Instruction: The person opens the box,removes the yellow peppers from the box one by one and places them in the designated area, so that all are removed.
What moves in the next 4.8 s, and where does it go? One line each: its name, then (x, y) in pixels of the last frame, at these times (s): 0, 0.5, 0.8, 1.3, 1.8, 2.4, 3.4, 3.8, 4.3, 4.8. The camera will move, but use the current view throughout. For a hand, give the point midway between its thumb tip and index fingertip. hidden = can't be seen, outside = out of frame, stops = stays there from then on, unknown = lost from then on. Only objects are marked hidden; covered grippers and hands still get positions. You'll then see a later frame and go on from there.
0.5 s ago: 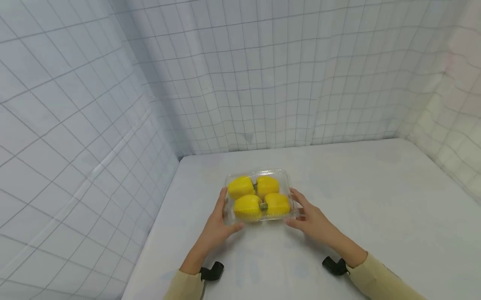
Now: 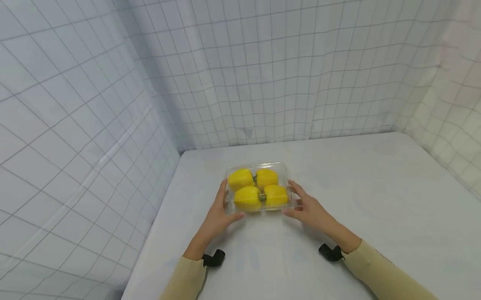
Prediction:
clear plastic clamshell box: (258, 188) (258, 189) (258, 188) (258, 189) (261, 190) (261, 190) (260, 189) (260, 188) (260, 184) (260, 177)
right hand: (277, 195) (278, 193) (280, 190) (280, 191) (285, 190) (284, 190) (286, 186) (285, 178) (283, 167) (282, 161)

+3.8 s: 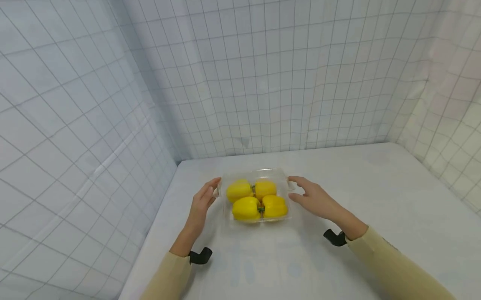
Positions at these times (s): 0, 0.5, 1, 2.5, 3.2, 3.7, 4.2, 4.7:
clear plastic clamshell box: (256, 197) (256, 192) (255, 186) (256, 178) (256, 183) stops
left hand: (209, 183) (209, 176) (211, 171) (215, 164) (217, 165) (217, 170) (217, 172) (212, 182)
right hand: (280, 186) (279, 176) (277, 169) (273, 161) (272, 165) (272, 169) (273, 169) (272, 174)

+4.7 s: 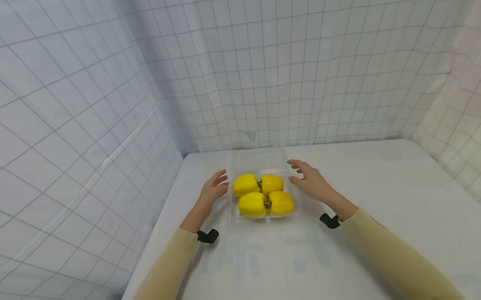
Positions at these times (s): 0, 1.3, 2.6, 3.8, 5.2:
left hand: (218, 177) (221, 195) stops
right hand: (280, 170) (266, 200) (266, 203) (266, 204) (270, 199)

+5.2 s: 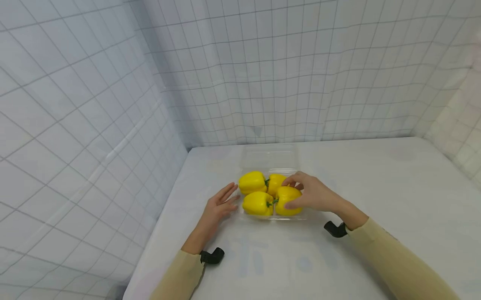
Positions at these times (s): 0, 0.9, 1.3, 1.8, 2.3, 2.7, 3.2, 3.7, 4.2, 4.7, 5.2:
yellow bell pepper: (289, 201) (296, 193) (299, 191) (301, 190) (306, 190) (313, 187) (322, 184) (331, 184) (334, 188) (340, 186) (339, 186)
right hand: (275, 197) (282, 189) (285, 187) (287, 187) (292, 187) (297, 184) (309, 182) (319, 180) (323, 183) (329, 182) (327, 185)

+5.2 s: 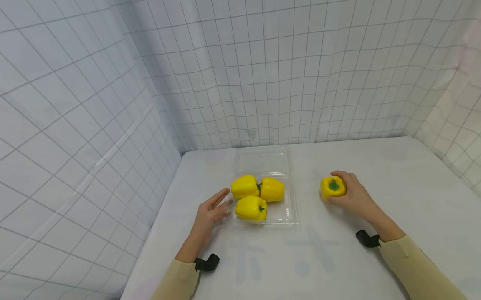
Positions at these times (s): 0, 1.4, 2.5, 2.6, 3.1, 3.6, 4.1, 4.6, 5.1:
right hand: (321, 186) (324, 178) (301, 169) (300, 170) (286, 173) (266, 175) (262, 183) (258, 188) (260, 190)

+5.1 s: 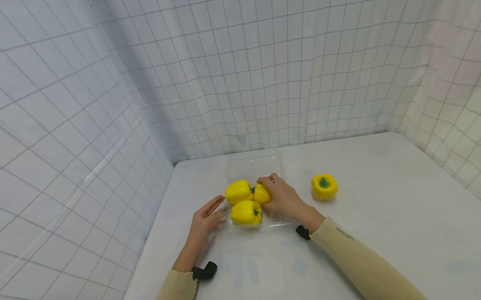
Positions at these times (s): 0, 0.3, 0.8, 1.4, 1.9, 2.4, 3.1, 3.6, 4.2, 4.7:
yellow bell pepper: (265, 193) (265, 193) (267, 190) (266, 189) (269, 183) (273, 177) (282, 165) (293, 158) (309, 155) (320, 157)
right hand: (252, 193) (253, 193) (254, 190) (255, 189) (258, 183) (262, 177) (271, 165) (282, 158) (299, 154) (311, 156)

